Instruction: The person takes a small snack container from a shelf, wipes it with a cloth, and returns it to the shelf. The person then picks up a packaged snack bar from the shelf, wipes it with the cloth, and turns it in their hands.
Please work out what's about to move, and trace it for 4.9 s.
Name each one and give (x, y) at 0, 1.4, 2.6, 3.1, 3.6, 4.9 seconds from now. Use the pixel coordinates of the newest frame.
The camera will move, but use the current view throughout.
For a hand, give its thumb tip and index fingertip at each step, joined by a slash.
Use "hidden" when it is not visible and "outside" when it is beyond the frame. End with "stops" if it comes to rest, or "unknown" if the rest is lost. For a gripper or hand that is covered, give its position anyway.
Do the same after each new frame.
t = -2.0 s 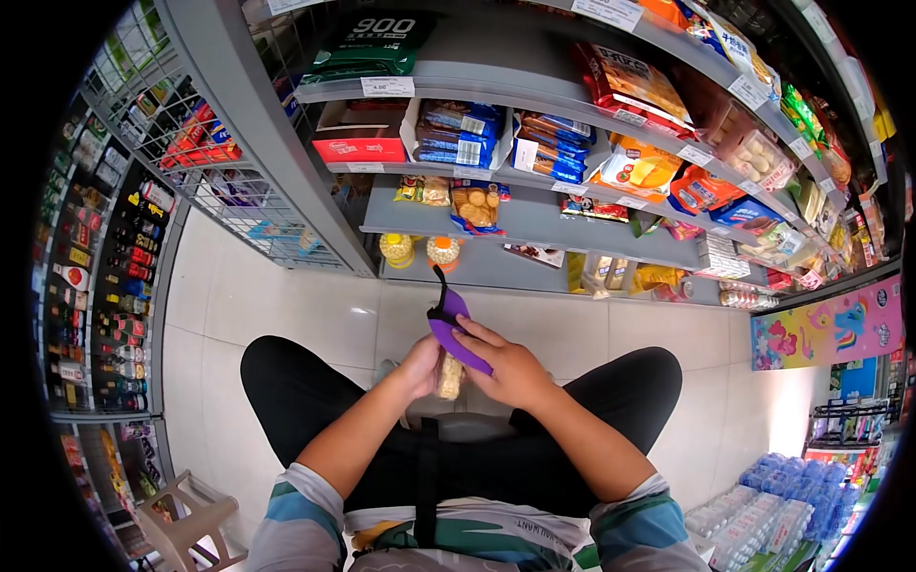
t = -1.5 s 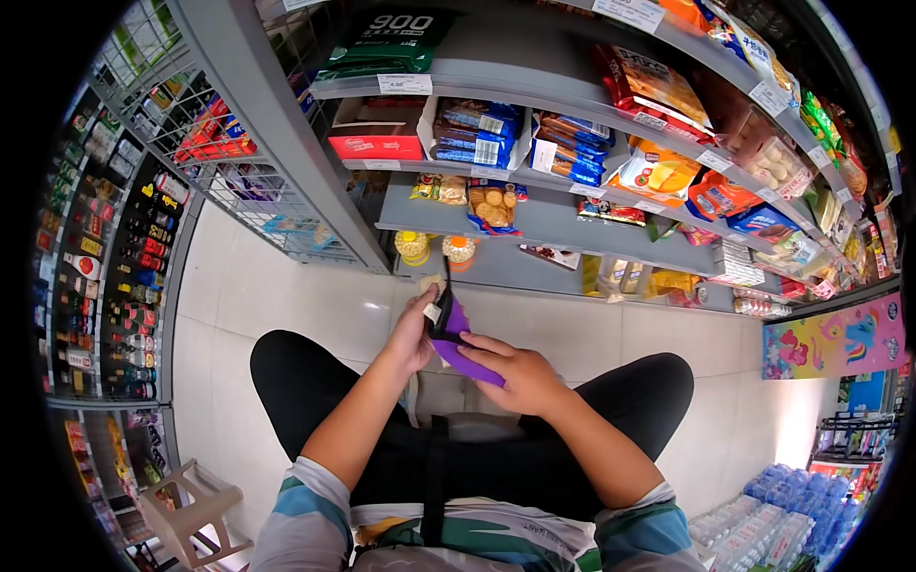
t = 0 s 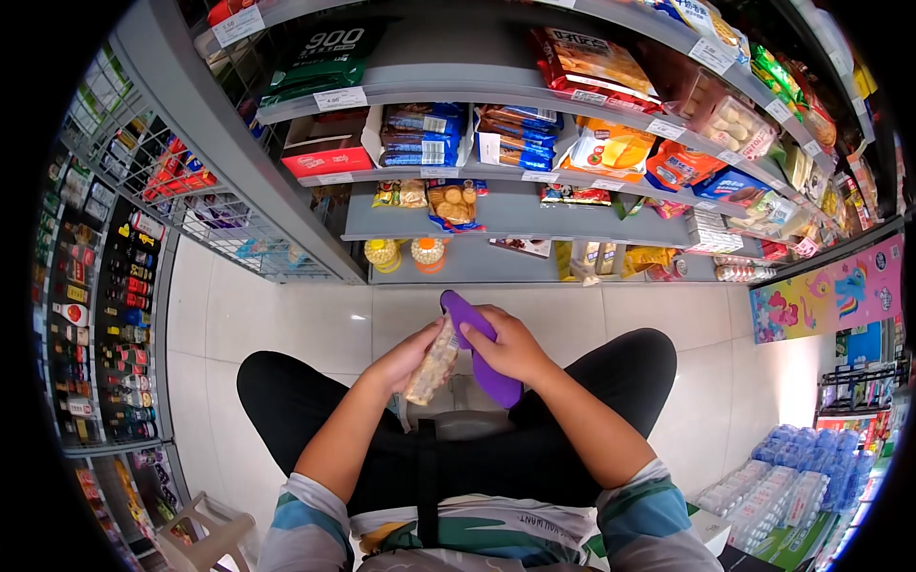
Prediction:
snack bar in clear wrapper: (434, 363) (437, 343) (422, 319) (438, 332) (439, 328) (441, 336)
purple cloth with black loop: (479, 347) (476, 347) (480, 359) (470, 368) (463, 377) (472, 376)
left hand: (438, 318)/(459, 345) (422, 305)/(444, 317) (403, 294)/(429, 294) (425, 302)/(450, 309) (421, 299)/(455, 310) (424, 309)/(452, 313)
right hand: (467, 329)/(465, 311) (460, 332)/(460, 311) (478, 333)/(473, 302) (467, 349)/(453, 309) (456, 366)/(432, 334) (467, 361)/(451, 322)

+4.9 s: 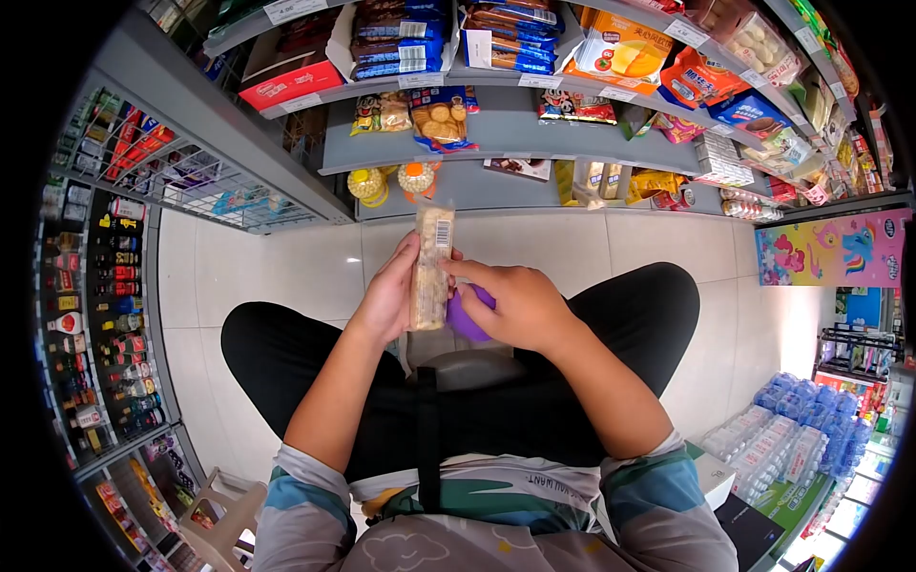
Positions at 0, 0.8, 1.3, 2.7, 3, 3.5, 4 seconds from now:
snack bar in clear wrapper: (432, 267) (441, 268) (434, 264) (440, 265) (444, 294) (441, 317) (402, 323)
purple cloth with black loop: (471, 313) (482, 326) (479, 326) (504, 271) (483, 264) (467, 262) (426, 372)
left hand: (410, 238)/(444, 240) (418, 236)/(451, 240) (411, 234)/(450, 241) (430, 237)/(450, 236) (446, 246)/(463, 258) (436, 267)/(453, 274) (393, 294)/(408, 296)
right hand: (464, 295)/(443, 249) (469, 315)/(443, 283) (468, 318)/(440, 286) (504, 246)/(512, 223) (476, 271)/(497, 220) (459, 298)/(446, 285) (439, 400)/(436, 393)

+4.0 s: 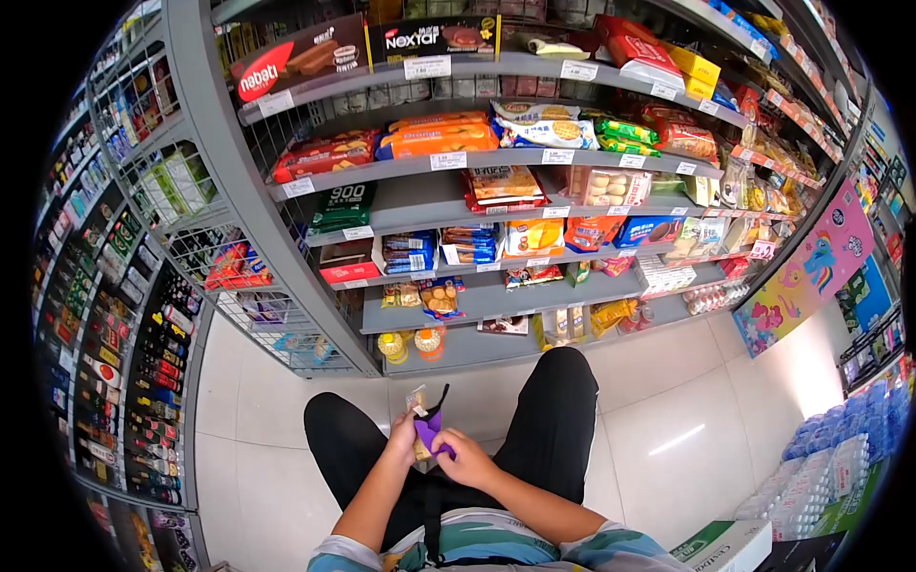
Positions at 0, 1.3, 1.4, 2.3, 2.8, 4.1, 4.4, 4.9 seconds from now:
snack bar in clear wrapper: (419, 425) (410, 396) (408, 391) (429, 335) (431, 341) (442, 344) stops
purple cloth with black loop: (432, 433) (437, 443) (438, 435) (473, 379) (473, 387) (475, 374) stops
left hand: (413, 405)/(423, 407) (389, 385)/(408, 381) (383, 381)/(401, 373) (418, 335)/(421, 332) (418, 340)/(424, 338) (425, 348)/(437, 349) stops
right hand: (441, 453)/(438, 447) (426, 415)/(421, 421) (429, 402)/(424, 409) (449, 357)/(454, 354) (452, 363)/(456, 357) (457, 366)/(466, 349) (456, 367)/(466, 348) unknown

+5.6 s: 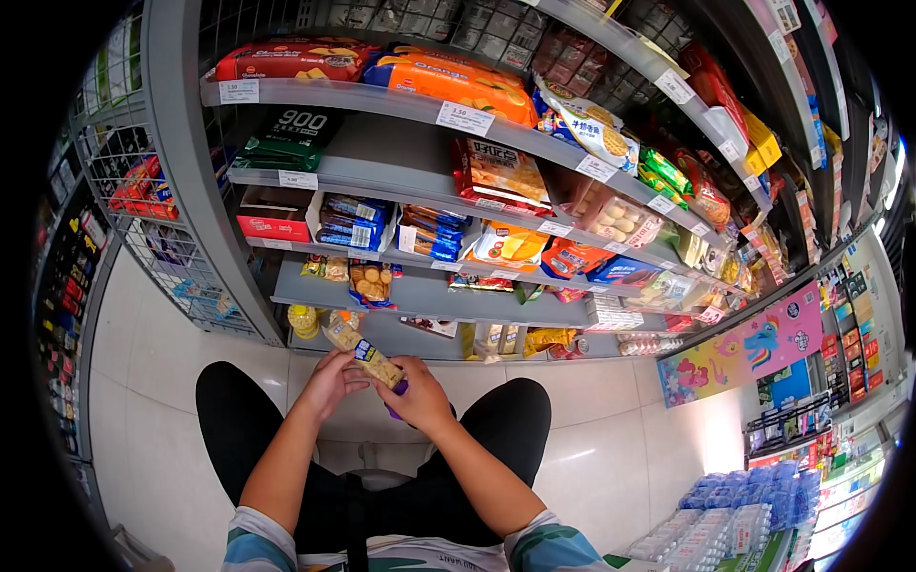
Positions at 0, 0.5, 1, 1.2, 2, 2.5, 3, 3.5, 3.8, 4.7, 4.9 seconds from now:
snack bar in clear wrapper: (364, 352) (364, 353) (361, 350) (356, 351) (371, 354) (383, 353) (372, 369) (367, 386) stops
purple cloth with black loop: (399, 395) (398, 395) (391, 406) (388, 408) (413, 331) (423, 324) (411, 340) (414, 358) (417, 365) (399, 350) (402, 344)
left hand: (349, 352)/(361, 348) (350, 352)/(361, 348) (337, 338)/(359, 342) (323, 333)/(353, 331) (394, 330)/(398, 318) (394, 338)/(407, 335) (395, 354)/(403, 360) (392, 380)/(402, 380) (393, 386)/(402, 385) (392, 378)/(396, 368) (394, 374)/(397, 366)
right hand: (379, 384)/(394, 361) (378, 384)/(393, 362) (374, 384)/(390, 361) (368, 392)/(382, 366) (402, 314)/(409, 305) (437, 296)/(428, 307) (399, 331)/(406, 338) (397, 347)/(406, 358) (395, 353)/(407, 366) (395, 359)/(399, 340) (400, 352)/(405, 340)

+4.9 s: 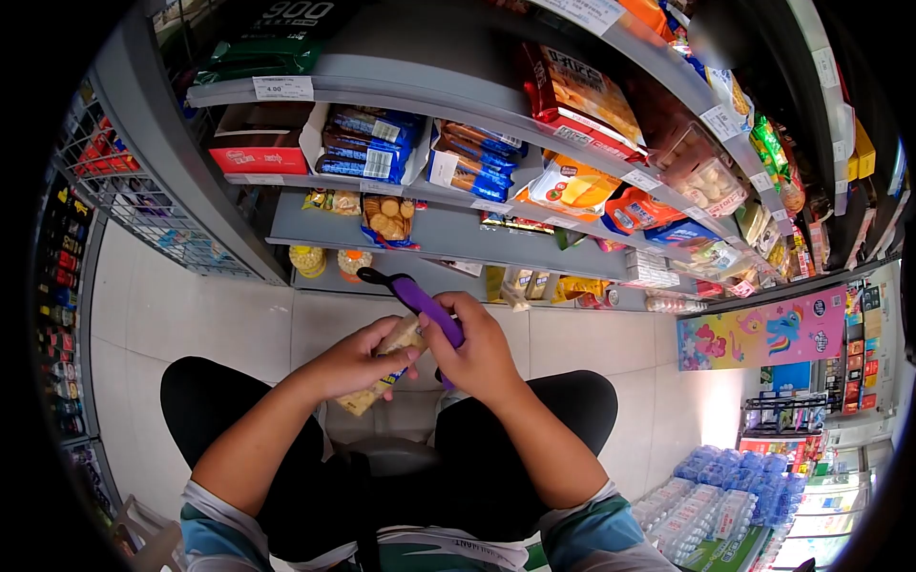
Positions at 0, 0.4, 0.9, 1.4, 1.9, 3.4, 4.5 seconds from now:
snack bar in clear wrapper: (382, 366) (384, 364) (385, 359) (390, 351) (388, 349) (385, 343) (398, 354)
purple cloth with black loop: (431, 315) (435, 315) (445, 317) (442, 314) (432, 318) (415, 324) (445, 319)
left hand: (419, 354)/(421, 337) (417, 352)/(420, 338) (413, 342)/(418, 332) (386, 311)/(410, 323) (391, 316)/(407, 315) (382, 312)/(400, 317) (398, 325)/(417, 330)
right hand: (427, 326)/(435, 310) (430, 323)/(437, 316) (438, 322)/(443, 314) (434, 315)/(443, 298) (425, 319)/(431, 305) (409, 332)/(420, 319) (430, 323)/(443, 313)

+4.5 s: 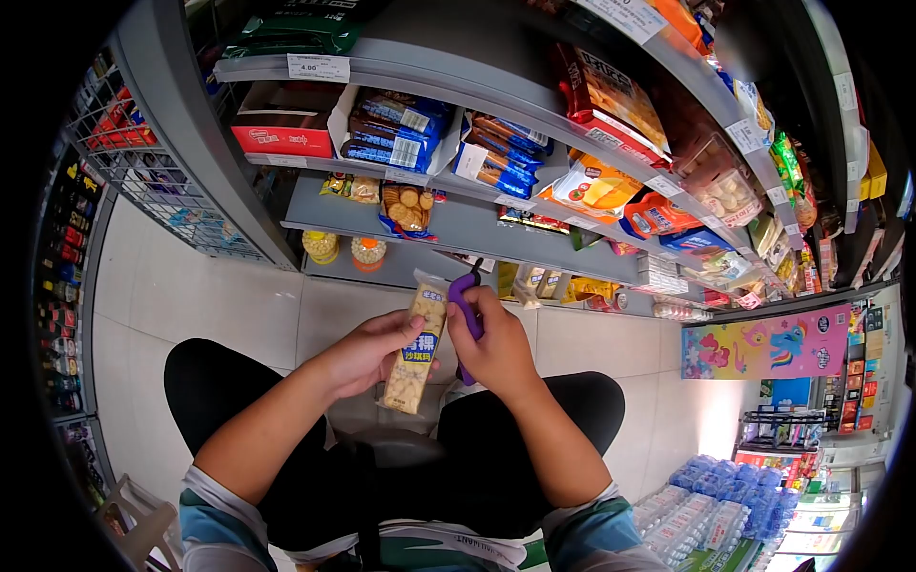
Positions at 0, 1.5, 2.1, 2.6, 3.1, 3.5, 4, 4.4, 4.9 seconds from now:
snack bar in clear wrapper: (415, 345) (403, 353) (390, 330) (395, 332) (389, 362) (380, 324) (389, 356) (365, 317) (352, 296)
purple cloth with black loop: (465, 312) (450, 316) (386, 363) (382, 363) (428, 321) (380, 400) (433, 320) (419, 351) (415, 365)
left hand: (418, 316)/(435, 321) (427, 317)/(427, 321) (383, 290)/(408, 300) (387, 291)/(409, 312) (407, 299)/(419, 328) (366, 272)/(397, 297) (394, 301)/(420, 334) (347, 264)/(380, 274) (330, 252)/(339, 262)
right hand: (450, 315)/(463, 305) (436, 327)/(446, 309) (392, 375)/(394, 351) (396, 382)/(388, 365) (432, 334)/(430, 307) (395, 415)/(378, 393) (436, 330)/(433, 296) (409, 345)/(407, 327) (395, 342)/(386, 337)

